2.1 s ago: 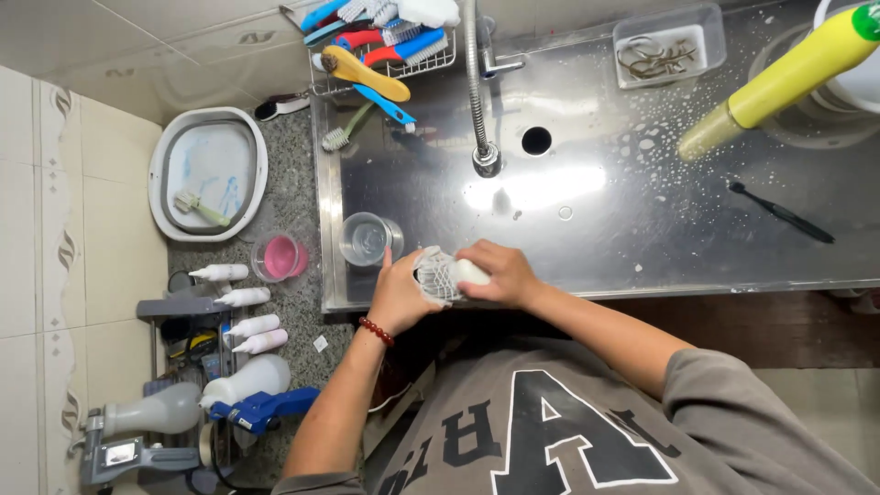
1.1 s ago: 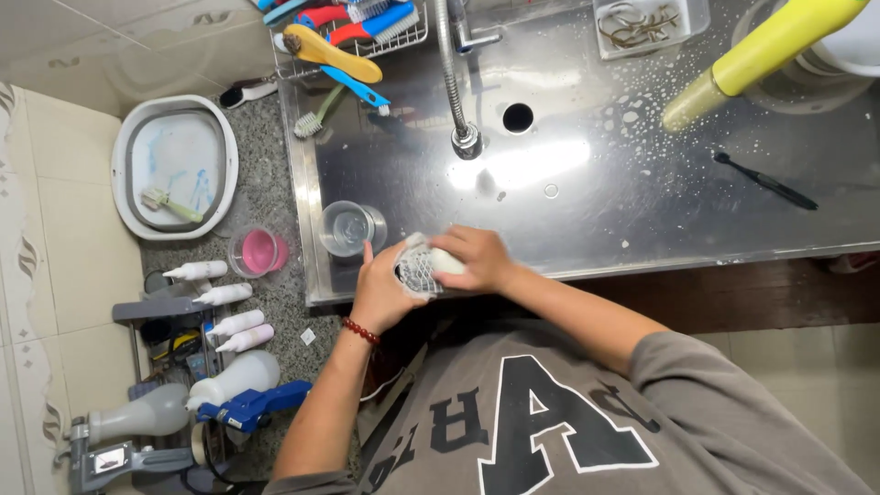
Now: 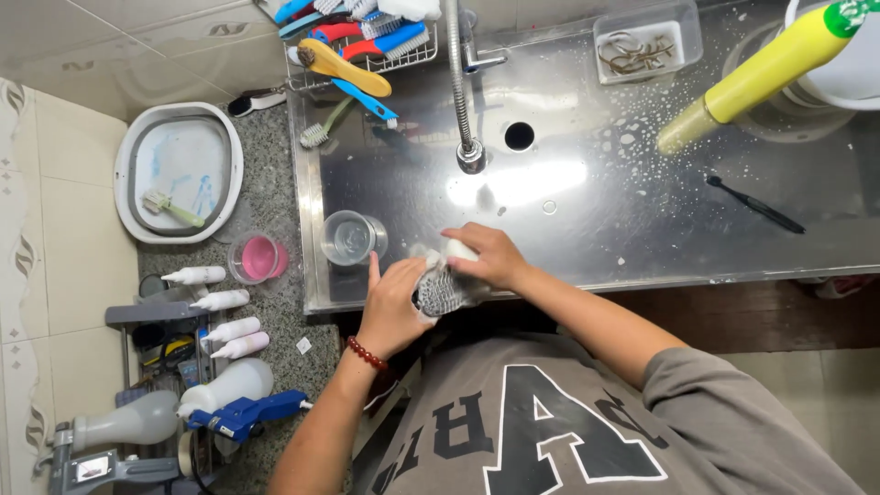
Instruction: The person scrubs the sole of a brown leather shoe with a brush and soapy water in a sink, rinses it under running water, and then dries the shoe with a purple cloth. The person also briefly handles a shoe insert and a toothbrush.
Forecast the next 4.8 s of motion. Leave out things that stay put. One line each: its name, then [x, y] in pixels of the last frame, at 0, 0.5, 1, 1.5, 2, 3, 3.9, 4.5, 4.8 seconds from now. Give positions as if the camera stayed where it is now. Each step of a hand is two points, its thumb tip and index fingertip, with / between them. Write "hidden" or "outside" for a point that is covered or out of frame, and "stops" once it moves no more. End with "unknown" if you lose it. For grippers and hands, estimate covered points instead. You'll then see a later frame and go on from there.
brown leather shoe with black sole: [441, 286] [446, 259] [437, 271] [459, 258] [493, 253] [518, 235] [520, 240] [502, 219] [500, 213]
white scrubbing brush: [459, 253] [491, 227] [451, 270] [471, 267] [512, 282] [567, 276] [519, 275] [490, 251] [482, 243]
left hand: [442, 311]/[430, 260] [429, 309]/[442, 296] [428, 308]/[424, 276] [460, 283]/[436, 255] [490, 270]/[491, 225] [499, 252]/[515, 249] [519, 246]/[522, 210] [521, 227]/[509, 193] [516, 222]/[508, 189]
right hand: [452, 262]/[444, 233] [487, 239]/[499, 204] [460, 279]/[464, 245] [485, 268]/[485, 229] [517, 273]/[520, 228] [562, 261]/[580, 220] [540, 253]/[549, 202] [511, 233]/[529, 189] [507, 227]/[534, 187]

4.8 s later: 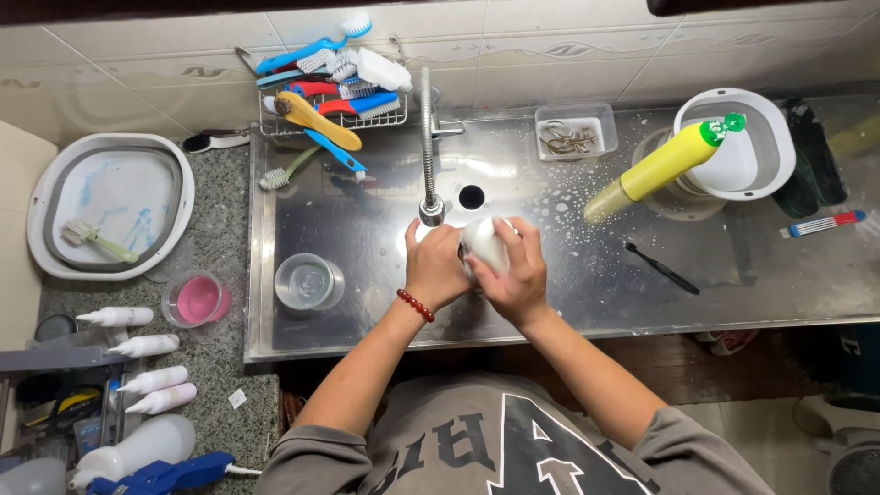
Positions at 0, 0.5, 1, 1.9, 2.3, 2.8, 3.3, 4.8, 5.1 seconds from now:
brown leather shoe with black sole: [465, 256] [473, 251] [466, 267] [417, 301] [408, 298] [358, 303] [336, 302] [393, 266] [406, 274]
white scrubbing brush: [484, 246] [524, 271] [540, 266] [468, 262] [478, 254] stops
chrome faucet spray head on flexible hose: [432, 209] [432, 209] [432, 209] [432, 209] [432, 209] [432, 209] [432, 209] [406, 209] [403, 206]
left hand: [479, 264]/[472, 235] [489, 267]/[476, 235] [479, 289]/[463, 253] [408, 330]/[393, 299] [394, 324]/[375, 288] [346, 310]/[319, 293] [331, 310]/[294, 294] [395, 264]/[372, 242] [403, 260]/[381, 246]
right hand: [473, 267]/[499, 231] [490, 282]/[516, 248] [491, 275]/[502, 241] [442, 283]/[447, 255] [464, 270]/[470, 244] [460, 118]/[452, 122] [428, 220]/[419, 222] [394, 224]/[396, 199] [391, 219]/[397, 194]

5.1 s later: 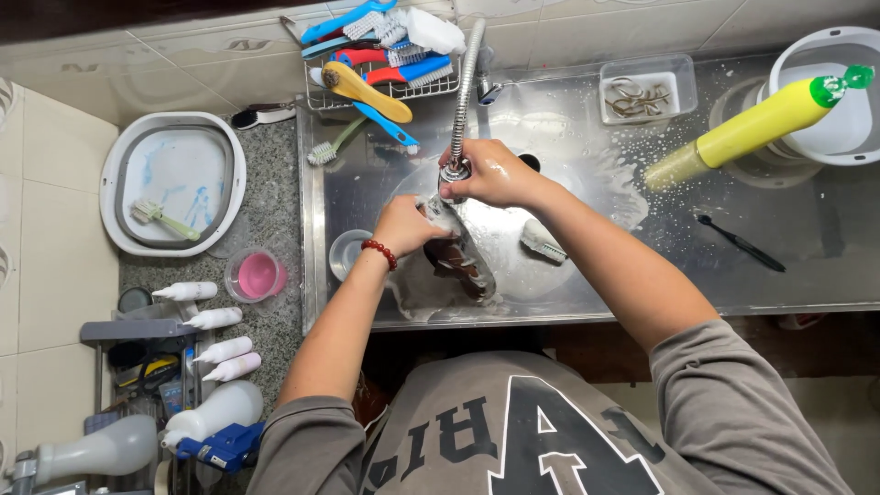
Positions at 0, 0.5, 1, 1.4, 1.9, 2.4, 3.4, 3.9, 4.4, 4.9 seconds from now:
brown leather shoe with black sole: [455, 249] [460, 246] [449, 242] [433, 242] [416, 241] [414, 259] [407, 271] [407, 264] [431, 255] [522, 213]
left hand: [452, 234]/[429, 219] [454, 227]/[434, 217] [435, 220]/[421, 224] [414, 218]/[396, 224] [373, 219]/[378, 229] [377, 263]/[369, 248] [388, 306]/[367, 257] [409, 291]/[384, 248] [414, 284]/[392, 246] [478, 258]/[467, 212]
right hand: [442, 193]/[448, 165] [445, 198]/[449, 164] [481, 228]/[476, 246] [469, 228]/[464, 239] [467, 211]/[454, 224] [453, 234]/[452, 248] [437, 220]/[442, 230] [424, 239]/[421, 218] [480, 219]/[473, 222] [549, 233]/[591, 150]

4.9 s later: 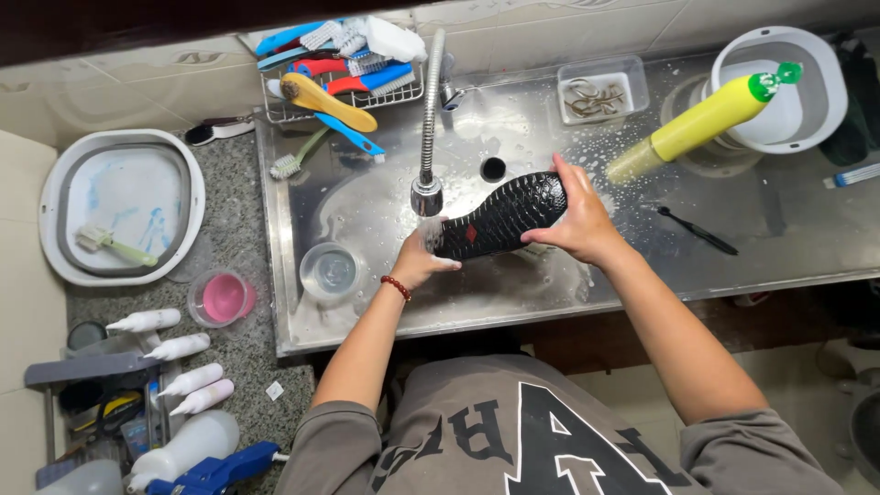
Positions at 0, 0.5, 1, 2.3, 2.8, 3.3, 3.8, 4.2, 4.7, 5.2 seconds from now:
brown leather shoe with black sole: [498, 217] [487, 236] [482, 238] [489, 233] [491, 245] [488, 252] [462, 244] [470, 233] [500, 250] [492, 253]
left hand: [457, 264]/[443, 219] [450, 207]/[453, 208] [460, 228]/[464, 208] [439, 222]/[445, 223] [435, 228]/[447, 226] [453, 227]/[452, 235] [429, 227]/[453, 229] [439, 224]/[452, 219] [423, 212]/[436, 206] [418, 222]/[423, 212]
right hand: [526, 236]/[560, 152] [492, 277]/[518, 206] [469, 273]/[495, 215] [489, 250]/[536, 206] [510, 252]/[557, 223] [490, 278]/[534, 220] [445, 234]/[493, 192] [462, 241]/[499, 199] [528, 283]/[556, 224] [522, 288]/[539, 232]

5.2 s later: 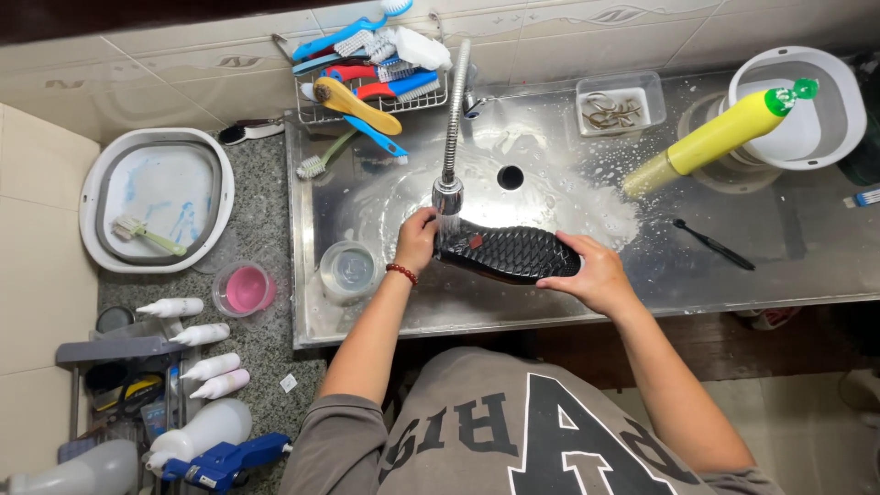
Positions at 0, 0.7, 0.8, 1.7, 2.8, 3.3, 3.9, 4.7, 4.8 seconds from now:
brown leather shoe with black sole: [506, 253] [516, 242] [524, 240] [512, 231] [478, 242] [500, 249] [460, 242] [410, 245] [406, 250]
left hand: [434, 221]/[438, 212] [456, 225]/[449, 210] [465, 234]/[459, 213] [464, 265]/[455, 212] [440, 251]/[435, 219] [451, 220]/[461, 213] [421, 224]/[424, 218] [369, 235]/[372, 230] [377, 236]/[376, 231]
right hand: [536, 286]/[553, 233] [551, 274]/[567, 225] [564, 269]/[576, 222] [555, 245]/[554, 207] [514, 276]/[503, 211] [529, 288]/[529, 221] [492, 278]/[483, 209] [428, 239]/[423, 206] [410, 241]/[417, 202]

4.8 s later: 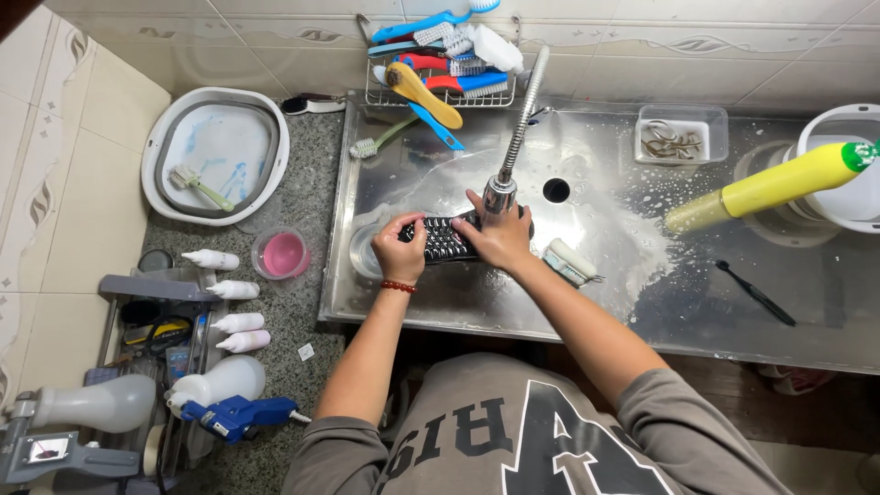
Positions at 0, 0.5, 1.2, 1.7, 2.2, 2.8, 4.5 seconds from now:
brown leather shoe with black sole: [445, 239] [446, 239] [445, 245] [541, 235] [520, 231] [444, 225] [410, 203]
left hand: [420, 220]/[420, 215] [393, 229]/[396, 224] [386, 233]/[386, 227] [504, 232]/[494, 217] [492, 269]/[477, 224] [429, 271]/[411, 228] [427, 249]/[386, 226]
right hand: [451, 231]/[464, 194] [478, 198]/[493, 209] [507, 210]/[500, 200] [596, 195]/[595, 207] [558, 188]/[552, 198] [568, 147]/[560, 114] [580, 257]/[607, 226]

